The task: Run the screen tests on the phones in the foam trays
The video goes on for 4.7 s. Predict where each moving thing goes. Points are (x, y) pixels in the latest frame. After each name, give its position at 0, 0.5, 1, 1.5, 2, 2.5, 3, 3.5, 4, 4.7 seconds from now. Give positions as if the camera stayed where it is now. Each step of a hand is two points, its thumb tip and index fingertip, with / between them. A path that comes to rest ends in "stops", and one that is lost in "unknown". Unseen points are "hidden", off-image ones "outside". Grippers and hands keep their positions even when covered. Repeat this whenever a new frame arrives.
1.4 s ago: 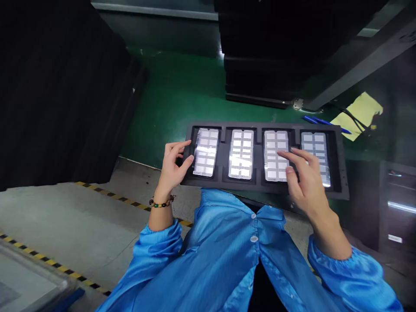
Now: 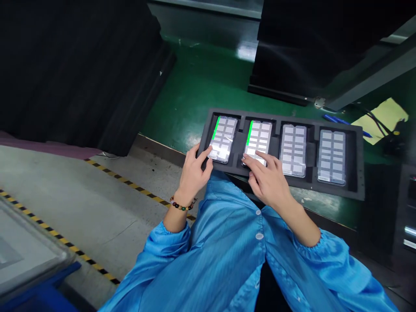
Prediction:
left hand: (209, 159)/(212, 147) (208, 162)/(212, 158) (221, 170)/(229, 163) (222, 155)/(232, 146) (222, 137)/(235, 125) (220, 128)/(230, 117) (214, 128)/(218, 117) (219, 137)/(226, 125) (217, 141)/(224, 130) (220, 133)/(225, 122)
right hand: (252, 173)/(241, 160) (255, 181)/(243, 166) (271, 185)/(262, 167) (271, 166)/(265, 150) (271, 144)/(266, 128) (262, 133)/(256, 122) (272, 135)/(266, 122) (265, 145)/(259, 132) (273, 136)/(269, 122) (266, 135)/(262, 121)

